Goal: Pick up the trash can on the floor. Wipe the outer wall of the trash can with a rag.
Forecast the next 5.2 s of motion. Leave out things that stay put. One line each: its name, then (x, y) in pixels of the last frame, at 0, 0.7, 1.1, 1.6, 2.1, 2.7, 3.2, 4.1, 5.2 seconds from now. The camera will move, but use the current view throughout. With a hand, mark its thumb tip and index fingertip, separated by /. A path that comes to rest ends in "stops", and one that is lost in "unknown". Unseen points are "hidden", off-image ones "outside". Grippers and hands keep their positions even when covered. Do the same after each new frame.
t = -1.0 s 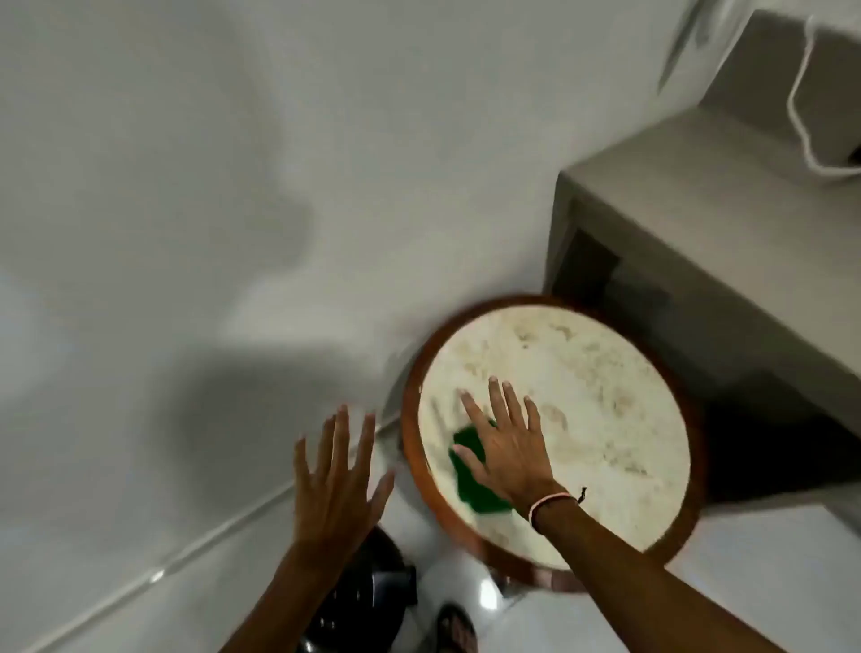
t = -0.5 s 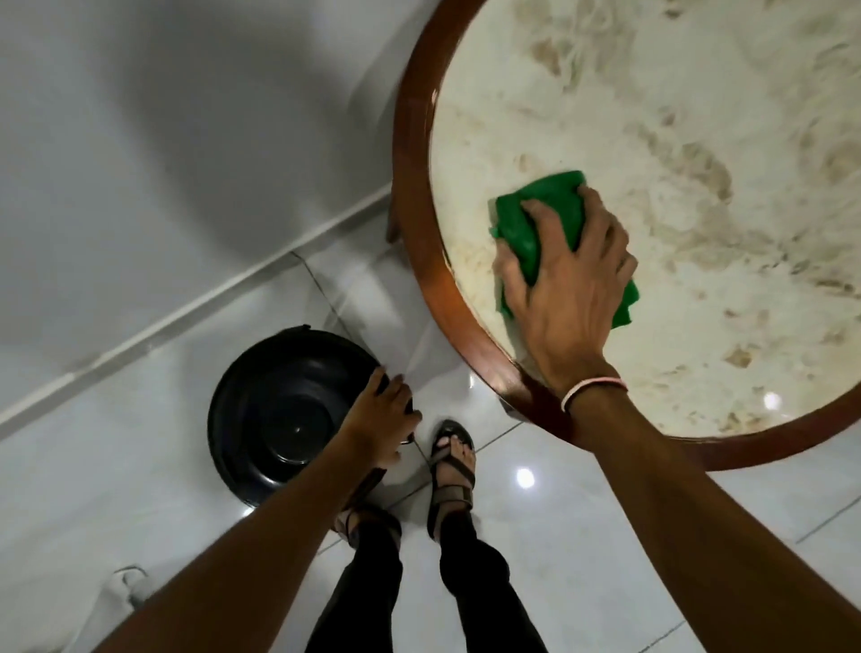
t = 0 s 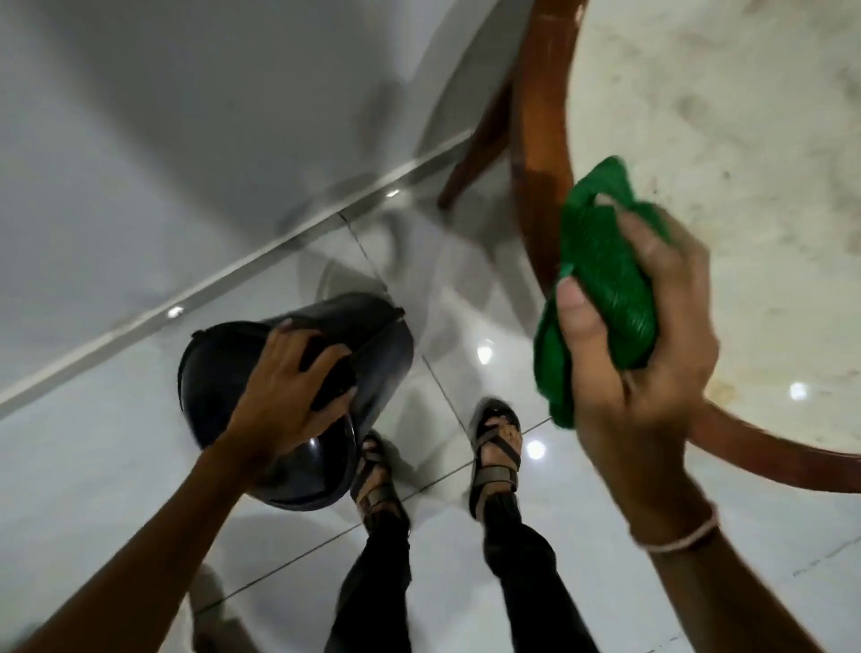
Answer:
green rag: (605, 289) (346, 322) (268, 378) (241, 376) (322, 348) (347, 356) (323, 372) (380, 396) (438, 256)
black lidded trash can: (296, 397) (214, 394) (221, 380) (223, 383) (196, 406) (218, 436) (214, 441) (244, 443) (326, 382)
left hand: (350, 392)/(338, 352) (140, 391)/(142, 376) (116, 372)/(119, 363) (165, 378)/(164, 364) (205, 407)/(213, 364) (227, 431)/(200, 393) (226, 438)/(198, 399) (268, 442)/(245, 404) (318, 271)/(307, 280)
right hand: (572, 280)/(597, 213) (343, 319)/(355, 311) (263, 383)/(262, 350) (233, 400)/(220, 370) (329, 322)/(326, 312) (334, 331)/(338, 327) (312, 346)/(315, 341) (365, 383)/(374, 360) (470, 220)/(430, 228)

